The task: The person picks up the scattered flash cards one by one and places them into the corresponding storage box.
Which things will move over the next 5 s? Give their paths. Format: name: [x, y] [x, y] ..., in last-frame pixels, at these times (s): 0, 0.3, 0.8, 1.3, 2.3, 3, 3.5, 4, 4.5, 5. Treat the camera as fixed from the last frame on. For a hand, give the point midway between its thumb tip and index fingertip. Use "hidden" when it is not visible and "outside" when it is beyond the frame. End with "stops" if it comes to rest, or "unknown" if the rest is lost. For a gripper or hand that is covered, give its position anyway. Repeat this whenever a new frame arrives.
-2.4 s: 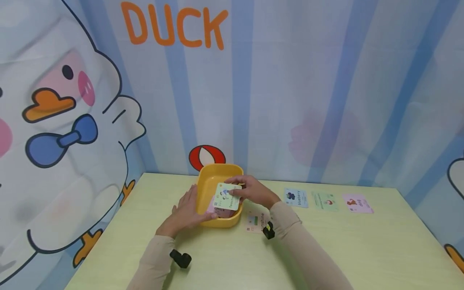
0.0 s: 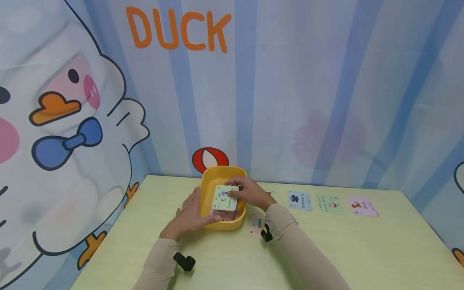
light green flash card: [225, 198] [225, 198] [225, 198] [225, 198] [227, 208] stops
right hand: [226, 187] [226, 187] [226, 187] [226, 187] [226, 187] [231, 185] [239, 186] [243, 188] [248, 191] [251, 196]

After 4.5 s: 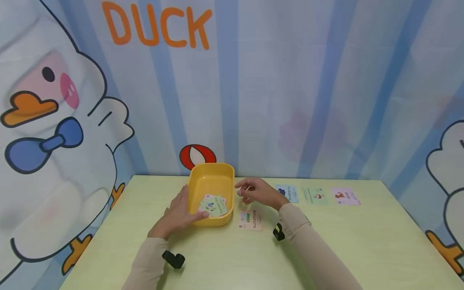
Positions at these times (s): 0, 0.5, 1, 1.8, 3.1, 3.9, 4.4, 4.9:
right hand: [236, 187] [239, 191] [242, 195] [246, 199] [248, 202] [249, 208] stops

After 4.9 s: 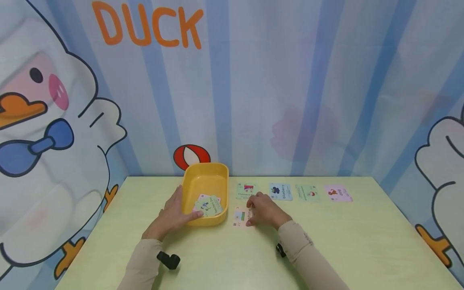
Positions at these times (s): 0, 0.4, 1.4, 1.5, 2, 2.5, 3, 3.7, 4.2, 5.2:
right hand: [245, 211] [244, 209] [245, 206] [245, 206] [245, 204] [245, 204] [247, 201] [246, 202] [247, 201] [249, 195]

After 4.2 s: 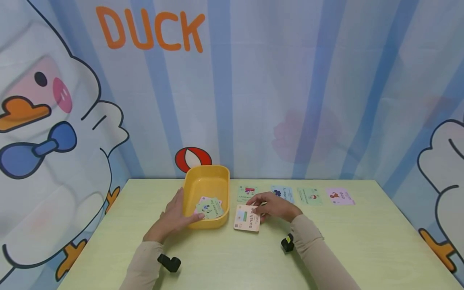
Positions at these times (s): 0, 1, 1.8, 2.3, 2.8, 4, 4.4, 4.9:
peach sunshine flash card: [247, 217] [250, 211] [250, 208] [249, 207] [247, 206] [243, 203] [242, 202] [239, 202]
right hand: [248, 204] [250, 198] [250, 194] [249, 193] [248, 191] [243, 189] stops

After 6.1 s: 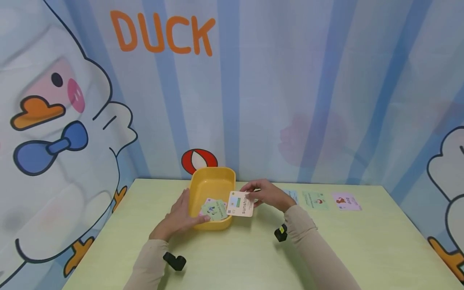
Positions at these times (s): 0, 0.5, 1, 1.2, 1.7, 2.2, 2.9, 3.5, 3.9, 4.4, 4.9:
peach sunshine flash card: [241, 204] [240, 204] [241, 205] [241, 204] [240, 204] [239, 203] [235, 201] [232, 201] [230, 201] [227, 201] [224, 201]
right hand: [242, 190] [241, 190] [242, 191] [242, 191] [242, 191] [240, 190] [237, 187] [234, 187] [232, 187] [229, 187] [227, 187]

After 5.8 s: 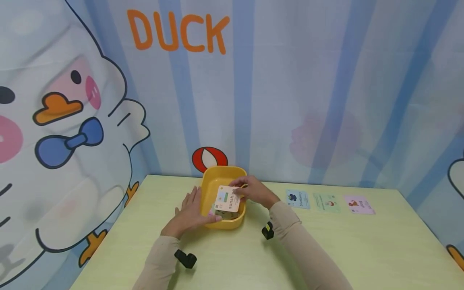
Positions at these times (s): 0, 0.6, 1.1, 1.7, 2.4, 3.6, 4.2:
peach sunshine flash card: [228, 199] [227, 199] [226, 200] [227, 201] [227, 203] [228, 212] [228, 212]
right hand: [231, 186] [231, 187] [229, 187] [229, 187] [229, 189] [244, 185] [255, 184]

